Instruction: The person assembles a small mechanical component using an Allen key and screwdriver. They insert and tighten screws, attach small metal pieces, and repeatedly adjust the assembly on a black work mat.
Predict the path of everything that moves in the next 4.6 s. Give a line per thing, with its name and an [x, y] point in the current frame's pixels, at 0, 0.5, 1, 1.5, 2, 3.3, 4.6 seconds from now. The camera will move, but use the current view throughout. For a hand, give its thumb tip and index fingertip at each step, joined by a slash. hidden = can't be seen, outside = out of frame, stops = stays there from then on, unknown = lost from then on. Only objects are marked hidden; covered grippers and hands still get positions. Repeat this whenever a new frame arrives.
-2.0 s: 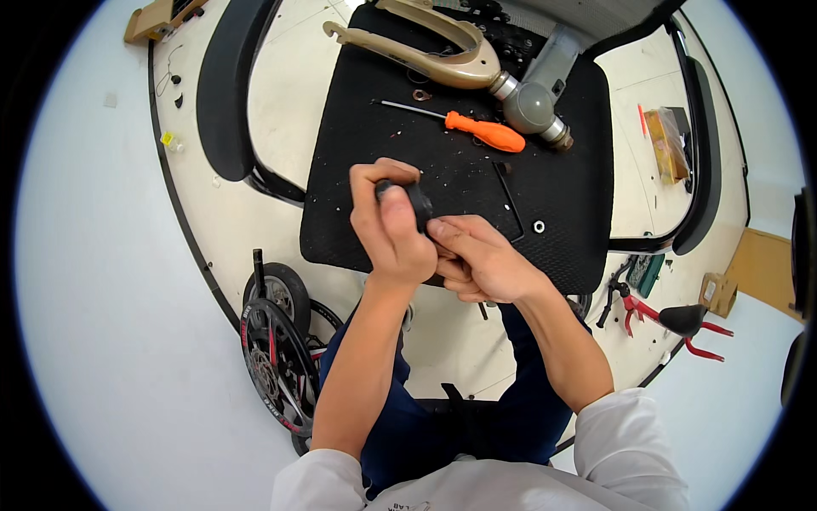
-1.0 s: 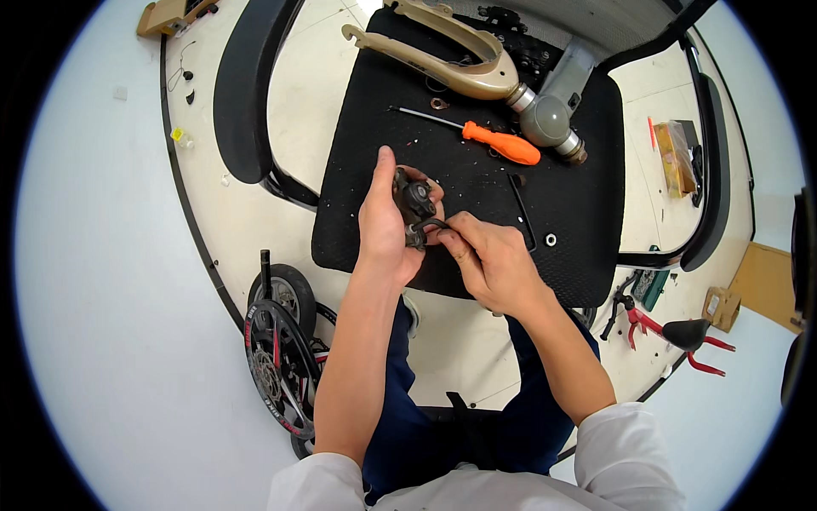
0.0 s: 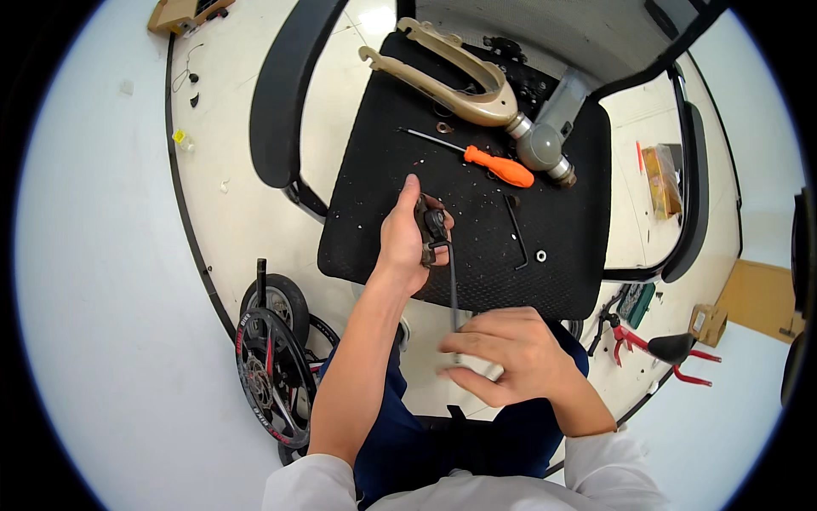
black brake caliper: [433, 229] [412, 217] [441, 222] [429, 213] [416, 214] [406, 217] [412, 222]
large black Allen key: [453, 296] [463, 238] [459, 232] [449, 216] [503, 207] [473, 266] [453, 296]
left hand: [409, 176]/[435, 206] [377, 168]/[415, 195] [408, 167]/[442, 197] [393, 163]/[426, 188] [384, 164]/[420, 190] [358, 190]/[401, 195] [391, 167]/[419, 200]
right hand: [452, 372]/[451, 350] [483, 265]/[479, 252] [493, 244]/[477, 224] [451, 252]/[464, 238] [480, 212]/[488, 218] [446, 248]/[457, 253] [434, 274]/[439, 271]

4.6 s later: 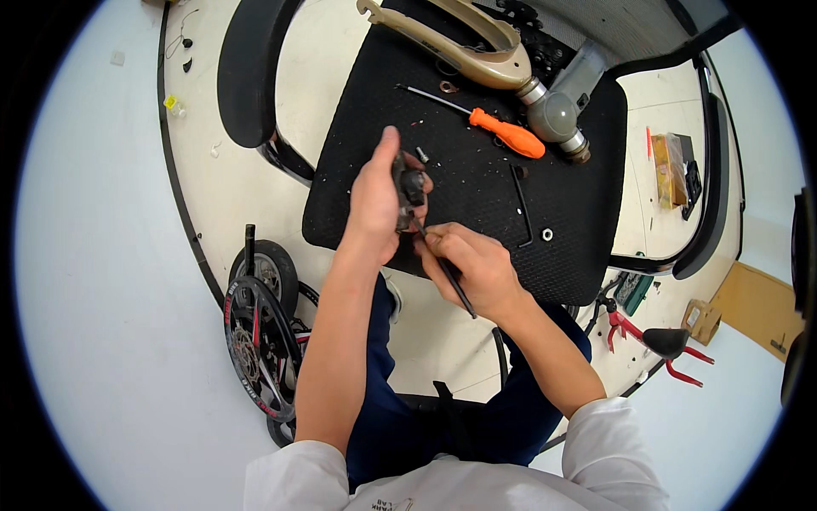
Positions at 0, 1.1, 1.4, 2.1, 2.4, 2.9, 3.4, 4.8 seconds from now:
black brake caliper: [408, 190] [413, 180] [422, 180] [417, 191] [406, 187] [438, 191] [438, 209] [388, 178]
large black Allen key: [449, 275] [450, 212] [442, 206] [456, 221] [458, 214] [478, 215] [471, 199] [446, 222]
small silver bolt: hidden [417, 208] [429, 213] [412, 221] [398, 219] [414, 232] [430, 246] [398, 200]
left hand: [387, 128]/[417, 166] [377, 125]/[412, 154] [379, 127]/[418, 154] [386, 130]/[429, 164] [372, 121]/[415, 158] [426, 139]/[434, 173] [406, 138]/[446, 178] [345, 132]/[387, 153]
right hand: [430, 250]/[435, 246] [463, 209]/[443, 203] [453, 205]/[441, 217] [446, 228]/[439, 216] [489, 206]/[485, 200] [507, 206]/[480, 199] [480, 215]/[457, 175] [465, 245]/[441, 248]

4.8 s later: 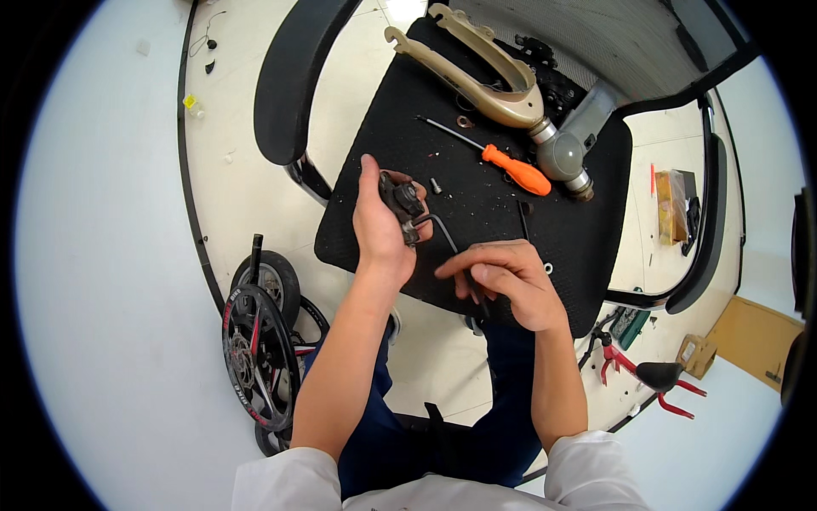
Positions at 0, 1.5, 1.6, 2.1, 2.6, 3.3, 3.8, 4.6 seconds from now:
black brake caliper: [402, 204] [435, 217] [433, 215] [452, 232] [410, 205] [460, 236] [412, 205] [427, 212]
large black Allen key: [454, 250] [490, 251] [493, 284] [479, 209] [451, 216] [494, 206] [471, 250] [488, 209]
small silver bolt: [410, 226] [441, 242] [440, 239] [450, 263] [414, 223] [460, 258] [423, 222] [433, 237]
left hand: [364, 156]/[402, 179] [397, 161]/[431, 190] [390, 161]/[427, 189] [430, 169]/[465, 211] [369, 157]/[411, 184] [445, 174]/[463, 218] [372, 154]/[409, 180] [400, 155]/[428, 189]
right hand: [471, 272]/[448, 274] [498, 227]/[468, 243] [491, 241]/[469, 253] [495, 201]/[496, 188] [473, 247]/[464, 240] [493, 223]/[498, 197] [482, 242]/[468, 232] [485, 219]/[490, 209]

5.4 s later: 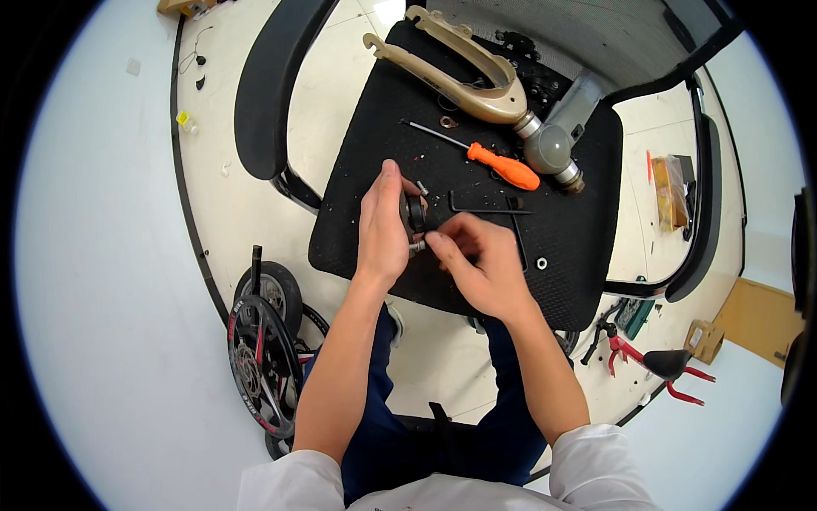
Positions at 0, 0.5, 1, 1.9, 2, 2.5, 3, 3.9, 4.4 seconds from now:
black brake caliper: [414, 216] [411, 214] [412, 215] [397, 214] [386, 213] [378, 217] [477, 209] [579, 205] [581, 226]
black brake caliper with silver adjuster: [545, 86] [545, 86] [545, 86] [545, 86] [545, 86] [545, 86] [545, 86] [527, 72] [460, 160]
small silver bolt: [419, 245] [415, 245] [413, 243] [399, 244] [402, 239] [408, 192] hidden hidden hidden
left hand: [386, 160]/[416, 194] [381, 162]/[414, 195] [386, 166]/[410, 197] [372, 162]/[396, 193] [358, 159]/[389, 193] [353, 165]/[372, 193] [425, 233]/[431, 186] [509, 89]/[518, 57] [471, 174]/[455, 153]
right hand: [429, 244]/[434, 246] [429, 248]/[434, 242] [419, 244]/[423, 243] [407, 250]/[409, 249] [412, 245]/[416, 236] [417, 204]/[417, 188] [479, 173]/[452, 181] [563, 203]/[579, 199] [544, 211]/[554, 208]

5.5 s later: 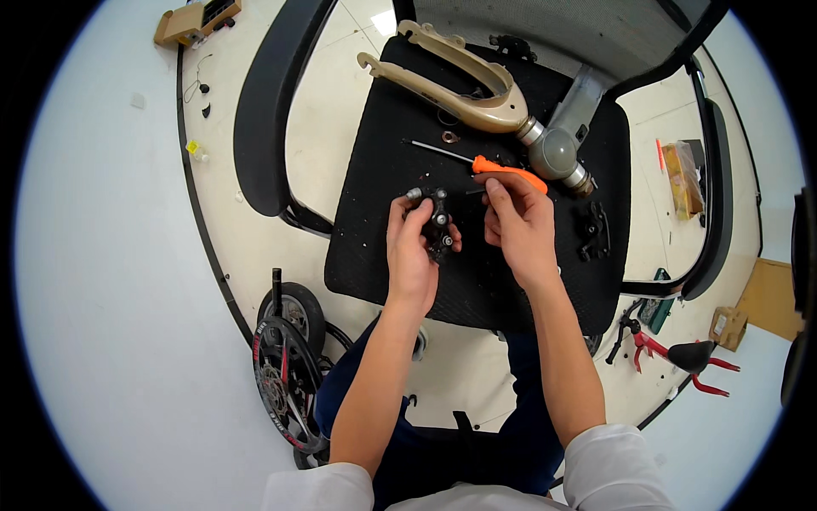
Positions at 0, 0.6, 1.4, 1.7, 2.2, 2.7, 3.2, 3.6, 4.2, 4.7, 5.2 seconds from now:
large black Allen key: [477, 192] [460, 248] [449, 240] [443, 237] [422, 247] [442, 240] [442, 242] [443, 240] [436, 244] [425, 270] [470, 232]
black brake caliper with silver adjuster: [437, 221] [427, 226] [420, 216] [408, 216] [406, 218] [417, 216] [413, 215] [418, 213] [410, 226] [414, 241] [397, 237]
left hand: [421, 201]/[431, 201] [406, 203]/[427, 209] [398, 197]/[418, 200] [385, 202]/[401, 202] [391, 198]/[405, 201] [398, 194]/[413, 198] [391, 204]/[397, 200] [395, 195]/[404, 198] [398, 177]/[417, 194] [412, 184]/[424, 221] [383, 175]/[412, 207]
right hand: [485, 188]/[476, 186] [464, 255]/[465, 251] [451, 246]/[450, 241] [439, 244]/[441, 244] [433, 257]/[434, 248] [441, 250]/[443, 261] [443, 246]/[442, 277] [438, 249]/[443, 262] [435, 253]/[441, 270] [425, 282]/[439, 281] [502, 220]/[513, 221]

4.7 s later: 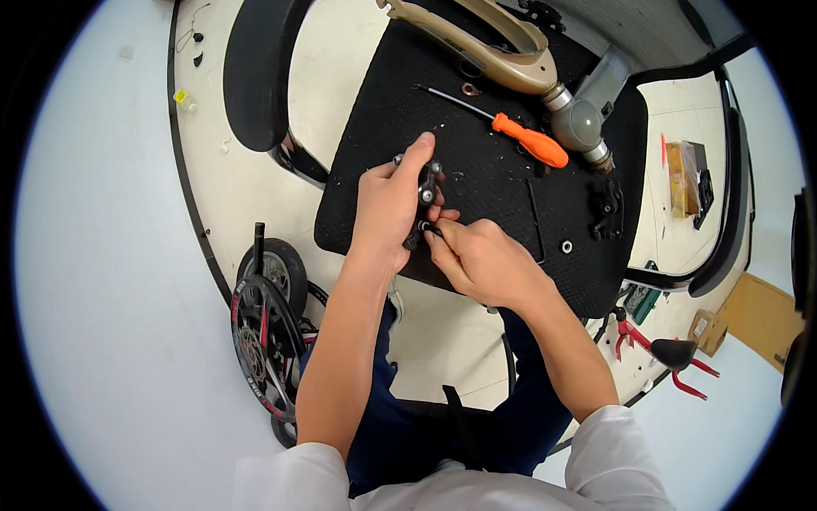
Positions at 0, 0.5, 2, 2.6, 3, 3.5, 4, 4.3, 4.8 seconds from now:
large black Allen key: [433, 230] [486, 193] [442, 144] [464, 176] [460, 153] [413, 172] [504, 142] [497, 184] [533, 186]
black brake caliper with silver adjuster: [425, 195] [408, 188] [445, 180] [438, 160] [437, 171] [437, 176] [401, 163] [407, 163] [433, 169]
left hand: [427, 133]/[434, 175] [396, 118]/[426, 158] [429, 122]/[453, 158] [419, 119]/[426, 135] [411, 116]/[433, 142] [411, 115]/[437, 146] [372, 105]/[406, 139] [372, 104]/[409, 135] [402, 107]/[431, 142]
right hand: [431, 244]/[445, 244] [522, 183]/[531, 187] [469, 237]/[455, 196] [488, 176]/[498, 158] [466, 174]/[456, 161] [456, 208]/[450, 193] [540, 187]/[533, 176] [537, 189]/[534, 183] [497, 191]/[505, 179]

